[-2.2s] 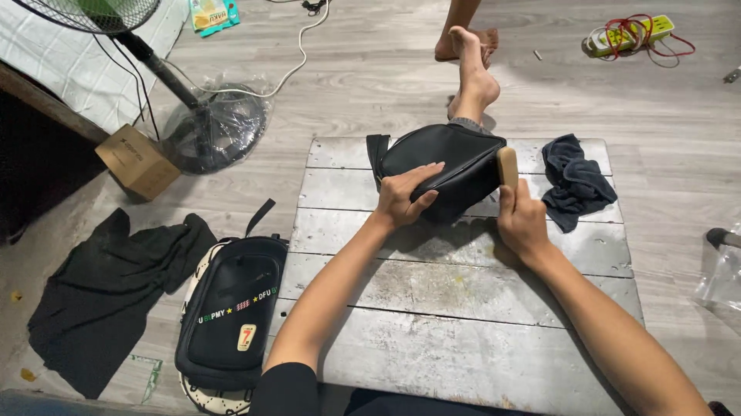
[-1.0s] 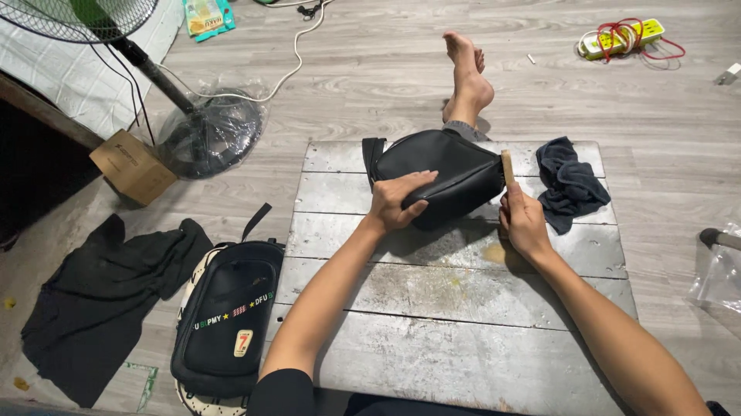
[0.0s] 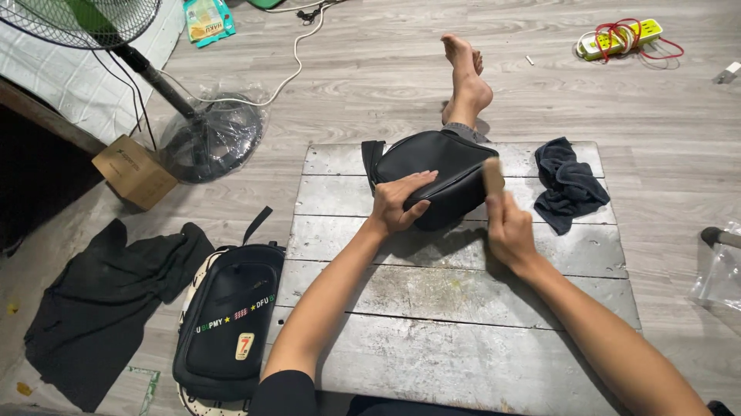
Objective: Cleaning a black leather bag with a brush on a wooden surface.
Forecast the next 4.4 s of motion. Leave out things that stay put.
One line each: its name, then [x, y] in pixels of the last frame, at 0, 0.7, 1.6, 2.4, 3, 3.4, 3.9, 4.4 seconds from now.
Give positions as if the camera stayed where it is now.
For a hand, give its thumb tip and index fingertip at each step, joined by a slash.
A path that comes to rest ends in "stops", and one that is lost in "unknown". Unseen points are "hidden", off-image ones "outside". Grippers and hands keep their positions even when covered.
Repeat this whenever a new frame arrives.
wooden brush: [494, 185] [495, 186] [448, 219] [475, 201] [451, 221] [455, 216] [493, 186] [471, 204]
right hand: [479, 205]/[483, 212] [482, 215]/[482, 210] [455, 231]/[467, 235] [474, 215]/[485, 222] [459, 231]/[464, 235] [465, 226]/[468, 233] [483, 206]/[488, 214] [468, 222]/[474, 232]

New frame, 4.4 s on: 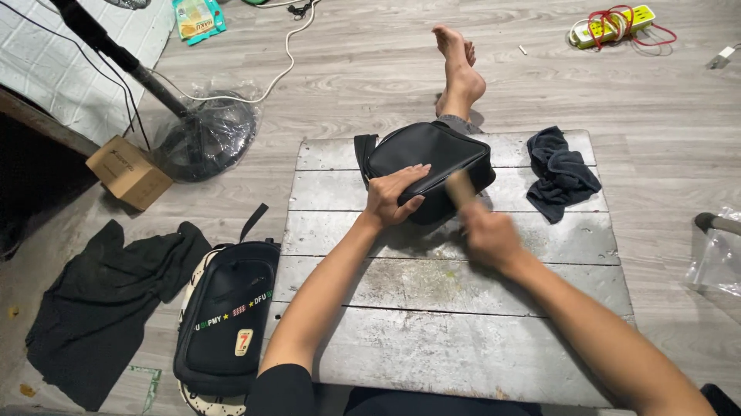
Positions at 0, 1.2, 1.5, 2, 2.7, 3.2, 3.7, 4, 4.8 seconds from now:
wooden brush: [464, 194] [446, 251] [422, 284] stops
dark navy cloth: [559, 173] [559, 173] [559, 173] [559, 173] [554, 161] [476, 196] [482, 193] [470, 206] [468, 206]
left hand: [426, 196]/[430, 170] [439, 218]/[438, 184] [431, 224]/[434, 183] [417, 230]/[429, 179] [426, 221]/[435, 176] [430, 204]/[429, 167] [434, 201]/[431, 170] stops
right hand: [461, 212]/[469, 221] [459, 254]/[472, 260] [427, 293]/[439, 284] [424, 296]/[428, 284] [521, 175]/[546, 144] [468, 211]/[460, 194] [490, 192]/[484, 175] [469, 222]/[461, 206] [470, 224]/[458, 211]

